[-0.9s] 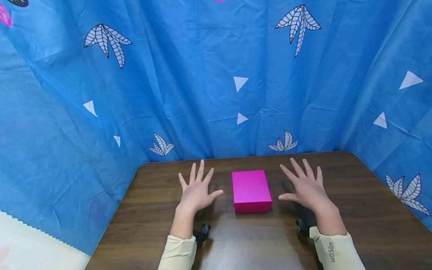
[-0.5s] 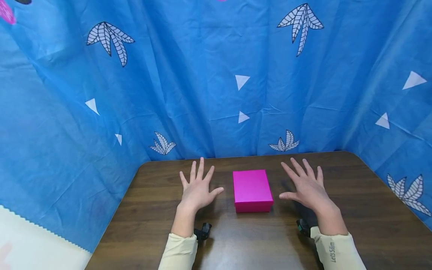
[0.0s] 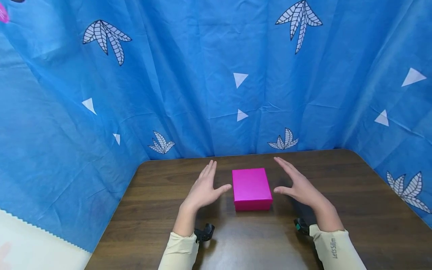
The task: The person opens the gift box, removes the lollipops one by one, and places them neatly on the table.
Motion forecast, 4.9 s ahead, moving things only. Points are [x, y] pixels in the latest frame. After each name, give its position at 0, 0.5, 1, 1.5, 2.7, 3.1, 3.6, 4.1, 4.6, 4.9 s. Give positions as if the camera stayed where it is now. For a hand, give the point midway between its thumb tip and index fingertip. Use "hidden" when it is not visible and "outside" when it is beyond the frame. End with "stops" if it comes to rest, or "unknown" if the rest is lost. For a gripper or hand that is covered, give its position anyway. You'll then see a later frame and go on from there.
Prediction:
pink gift box lid: [251, 184] [251, 185] [251, 184] [251, 184] [250, 173] [251, 171] [251, 168] [253, 167] [251, 170] [249, 171]
left hand: [223, 174] [235, 189] [235, 189] [236, 188] [233, 176] [232, 171] [233, 173] [232, 173] [231, 169] [230, 169]
right hand: [274, 176] [266, 188] [266, 188] [266, 187] [268, 180] [269, 173] [269, 171] [272, 170] [270, 169] [270, 164]

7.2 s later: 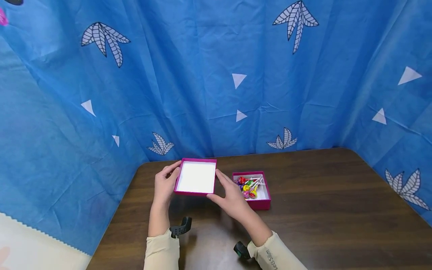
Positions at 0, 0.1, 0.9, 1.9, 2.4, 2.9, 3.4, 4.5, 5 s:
pink gift box lid: [196, 177] [195, 178] [195, 186] [196, 193] stops
left hand: [178, 165] [177, 166] [179, 176] [181, 184] [181, 184] [178, 181] [180, 164] [236, 190] [238, 191]

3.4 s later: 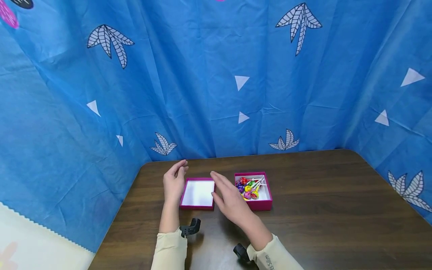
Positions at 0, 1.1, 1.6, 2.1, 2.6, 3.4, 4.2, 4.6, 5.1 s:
red lollipop: [244, 181] [244, 181] [244, 181] [244, 181] [244, 181] [244, 181] [249, 167] [266, 161] [277, 173]
left hand: [183, 164] [239, 191] stops
right hand: [209, 186] [242, 179] [245, 181] [244, 183] [243, 183] [242, 182] [252, 169] [266, 162] [279, 173]

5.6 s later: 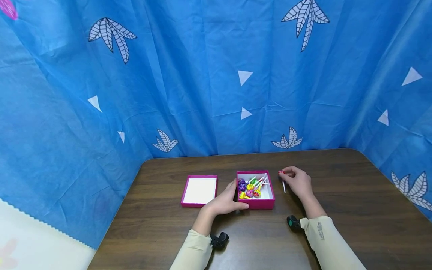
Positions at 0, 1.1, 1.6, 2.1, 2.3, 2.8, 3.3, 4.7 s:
right hand: [283, 173] [283, 175] [284, 175] [287, 175] [287, 175] [288, 171] [263, 172] [248, 195]

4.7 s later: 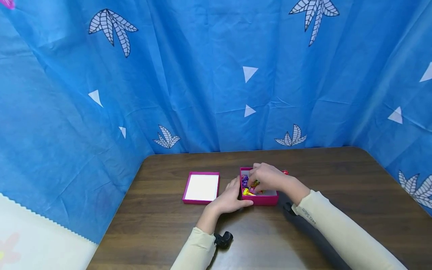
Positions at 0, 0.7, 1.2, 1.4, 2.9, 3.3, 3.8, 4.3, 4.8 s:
pink lollipop: [252, 190] [253, 190] [252, 189] [252, 188] [279, 161] [290, 163] [292, 168] [294, 172] [294, 173]
right hand: [250, 193] [251, 194] [250, 193] [250, 191] [279, 163] [291, 163] [294, 167] [295, 171] [295, 173]

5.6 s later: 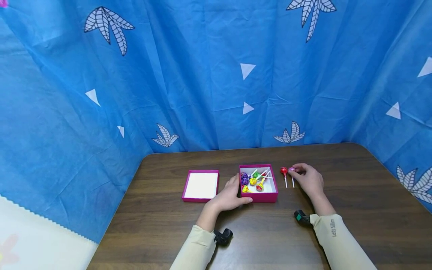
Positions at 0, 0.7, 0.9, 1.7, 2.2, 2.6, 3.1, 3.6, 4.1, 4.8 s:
right hand: [294, 170] [295, 168] [296, 167] [296, 159] [277, 163] [254, 180] [247, 187] [244, 190] stops

